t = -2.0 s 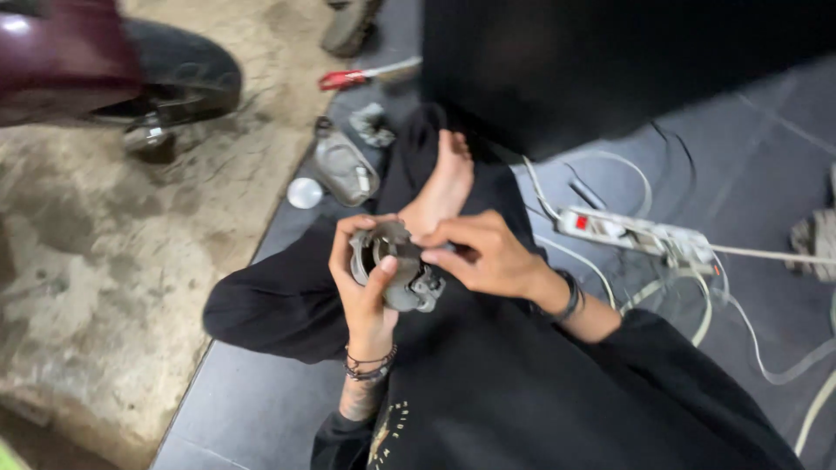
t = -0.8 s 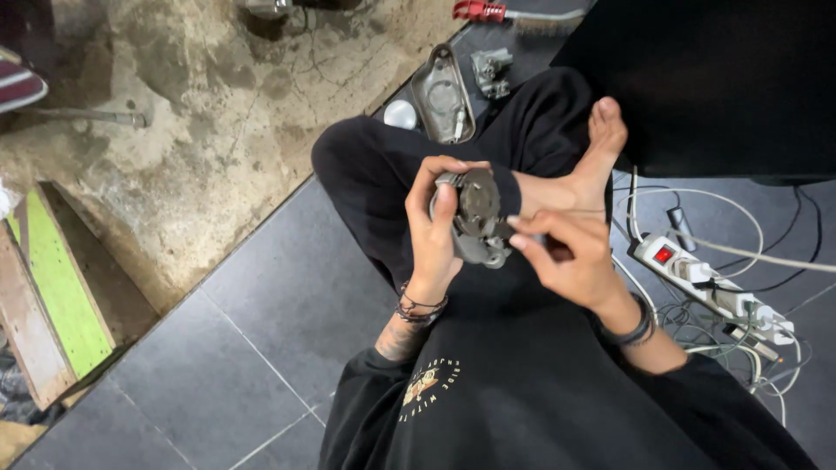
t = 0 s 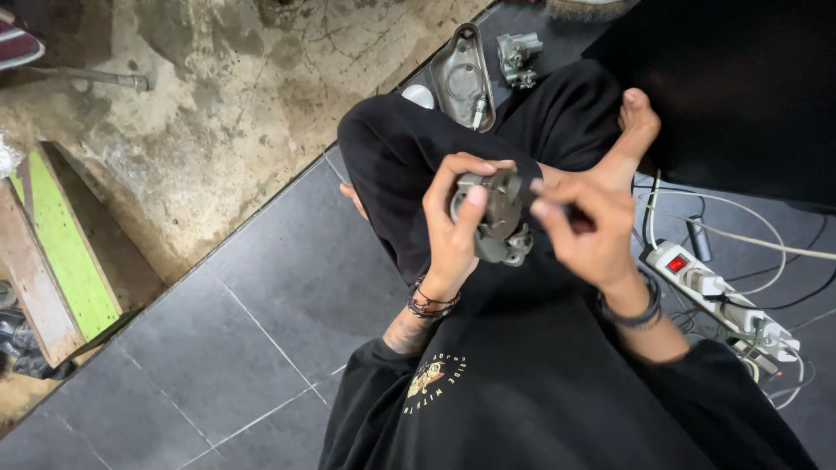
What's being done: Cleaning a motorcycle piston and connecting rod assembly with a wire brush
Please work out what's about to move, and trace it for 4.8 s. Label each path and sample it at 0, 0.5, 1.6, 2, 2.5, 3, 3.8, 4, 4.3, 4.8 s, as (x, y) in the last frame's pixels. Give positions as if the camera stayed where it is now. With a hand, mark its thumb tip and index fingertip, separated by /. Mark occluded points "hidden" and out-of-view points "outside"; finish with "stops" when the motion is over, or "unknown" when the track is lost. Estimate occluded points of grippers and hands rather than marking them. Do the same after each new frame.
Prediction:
grey metal piston-like assembly: (494, 215) (482, 216) (488, 220) (576, 241) (591, 260) (586, 257) (576, 251) (574, 236) (582, 250) (585, 236)
black-handled brass wire brush: (572, 213) (559, 208) (565, 236) (683, 259) (753, 262) (749, 256) (723, 236) (716, 247) outside (682, 256)
left hand: (479, 186)/(494, 172) (462, 187)/(492, 171) (455, 181)/(484, 174) (578, 190)/(596, 184) (624, 236)/(629, 197) (594, 210)/(610, 199) (584, 213)/(596, 198) (575, 195)/(593, 180) (595, 213)/(605, 204) (593, 213)/(594, 180)
right hand: (534, 197)/(543, 199) (521, 199)/(529, 193) (524, 231)/(527, 228) (635, 234)/(632, 236) (668, 251)/(676, 247) (660, 252)/(668, 247) (634, 240)/(644, 230) (620, 272)/(626, 257) outside (612, 242)/(627, 243)

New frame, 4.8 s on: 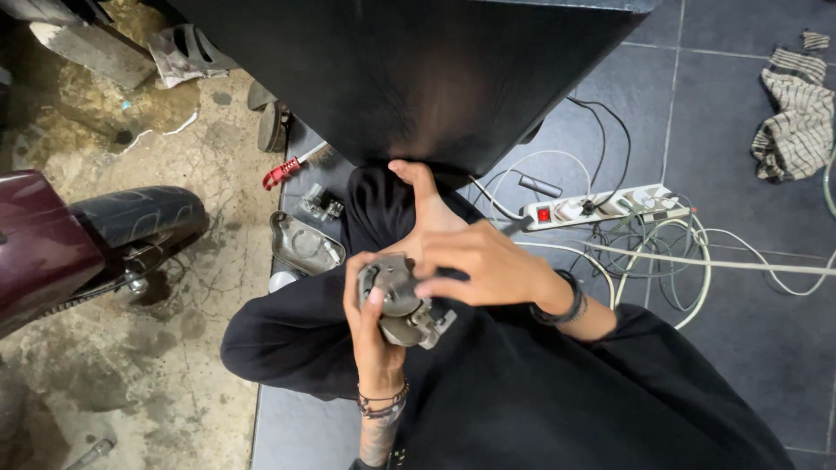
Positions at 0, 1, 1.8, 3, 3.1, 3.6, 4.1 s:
grey metal piston-like assembly: (401, 302) (381, 299) (413, 301) (413, 295) (398, 295) (410, 298) (434, 301)
black-handled brass wire brush: (464, 258) (449, 278) (628, 313) (459, 267) (458, 288) (452, 279) (667, 346)
left hand: (379, 292)/(379, 263) (366, 291)/(357, 264) (397, 291)/(394, 263) (403, 293)/(384, 268) (393, 297)/(375, 268) (406, 294)/(386, 267) (423, 293)/(416, 259)
right hand: (415, 292)/(430, 280) (405, 303)/(416, 287) (690, 344)/(700, 239) (424, 287)/(434, 276) (423, 306)/(434, 291) (423, 296)/(438, 282) (766, 397)/(825, 300)

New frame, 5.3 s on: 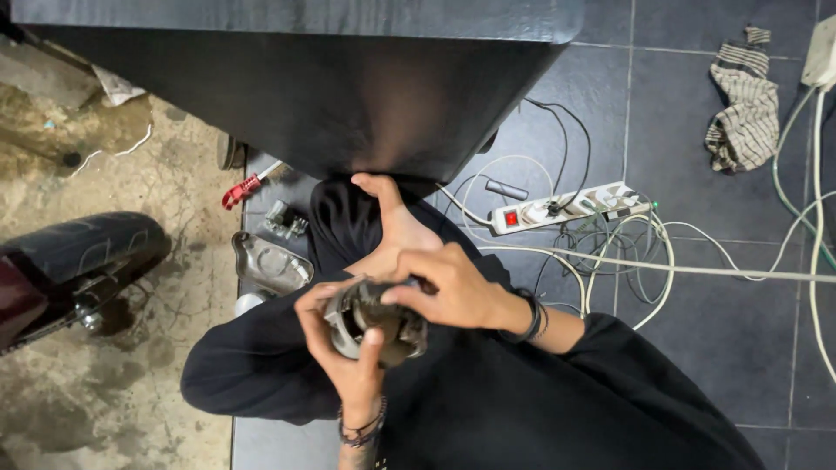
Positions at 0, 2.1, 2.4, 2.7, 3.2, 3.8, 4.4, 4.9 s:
grey metal piston-like assembly: (375, 322) (346, 322) (340, 334) (337, 342) (319, 350) (322, 334) (347, 309) (370, 291)
black-handled brass wire brush: (421, 285) (601, 458) (485, 293) (414, 286) (377, 295) (384, 271) (392, 248) (414, 269)
left hand: (368, 332)/(329, 292) (340, 322)/(300, 286) (338, 331)/(300, 290) (310, 343)/(297, 293) (289, 350)/(280, 309) (279, 335)/(281, 299) (322, 300)/(315, 260) (363, 282)/(336, 249)
right hand: (383, 307)/(401, 297) (562, 308)/(569, 296) (491, 314)/(482, 283) (385, 308)/(390, 287) (347, 318)/(354, 298) (297, 344)/(299, 330) (347, 303)/(363, 285) (383, 278)/(397, 268)

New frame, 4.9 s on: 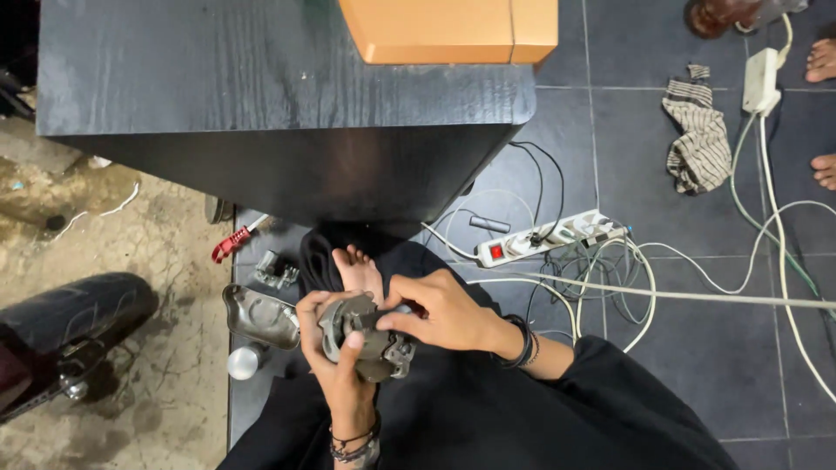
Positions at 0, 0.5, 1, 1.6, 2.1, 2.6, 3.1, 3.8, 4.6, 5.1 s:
grey metal piston-like assembly: (366, 337) (344, 340) (342, 347) (288, 418) (283, 426) (278, 423) (276, 423) (292, 414) (275, 438) (251, 459)
black-handled brass wire brush: (408, 311) (394, 314) (389, 315) (361, 352) (356, 341) (353, 349) (362, 348) (344, 369) (353, 357) (343, 351)
left hand: (359, 329)/(331, 296) (343, 335)/(310, 311) (333, 348)/(302, 305) (252, 417)/(244, 382) (248, 427)/(243, 392) (241, 429)/(237, 392) (237, 431)/(231, 397) (242, 421)/(239, 389) (254, 436)/(250, 390) (266, 452)/(212, 405)
right hand: (377, 321)/(391, 310) (368, 329)/(388, 317) (360, 328)/(375, 315) (334, 373)/(344, 354) (331, 374)/(345, 353) (327, 371)/(338, 353) (339, 372)/(348, 352) (323, 391)/(332, 372) (331, 376)/(337, 358) (325, 370)/(333, 353)

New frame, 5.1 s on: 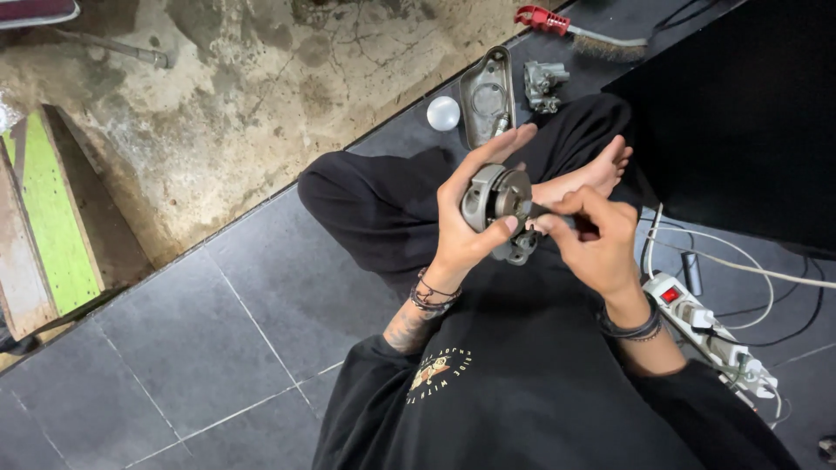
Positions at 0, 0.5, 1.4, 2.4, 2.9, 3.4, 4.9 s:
black-handled brass wire brush: (572, 219) (587, 198) (588, 214) (576, 221) (575, 214) (576, 220) (565, 208)
left hand: (528, 223)/(523, 138) (549, 235)/(516, 125) (533, 234)/(501, 123) (473, 207)/(483, 119) (481, 203)/(485, 119) (495, 203)/(498, 122) (484, 165)/(508, 127)
right hand: (542, 212)/(559, 210) (558, 190)/(568, 189) (550, 215)/(567, 210) (535, 219)/(553, 215) (537, 212)/(555, 211) (537, 218)/(555, 212) (541, 206)/(547, 199)

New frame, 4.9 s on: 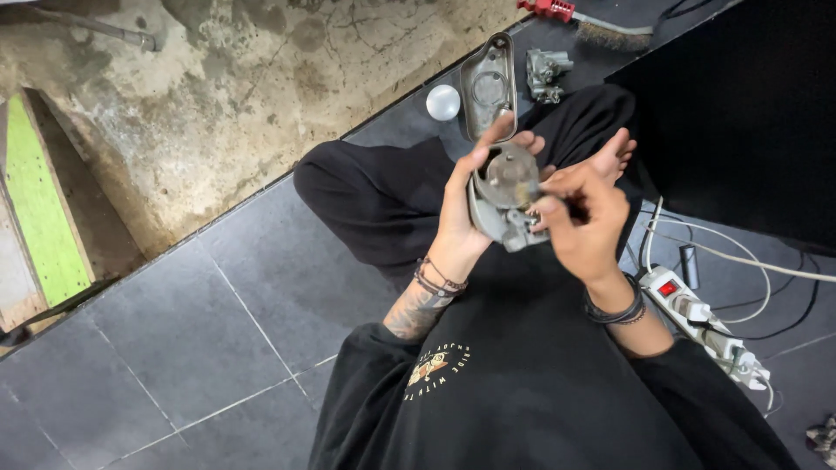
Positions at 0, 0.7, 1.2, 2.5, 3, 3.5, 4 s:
grey metal piston-like assembly: (508, 195) (502, 187) (512, 211) (535, 228) (541, 229) (543, 234) (548, 240)
black-handled brass wire brush: (567, 204) (566, 220) (608, 182) (650, 186) (661, 183) (677, 177) (697, 180)
left hand: (485, 158)/(510, 119) (500, 176)/(498, 124) (540, 224)/(517, 176) (564, 234)/(544, 197) (564, 242)/(554, 201) (569, 244)/(555, 206) (572, 258)/(560, 213)
right hand: (542, 201)/(548, 194) (527, 242)/(562, 183) (563, 203)/(585, 195) (552, 282)/(574, 231) (554, 284)/(584, 238) (565, 294)/(587, 236) (582, 293)/(598, 230)

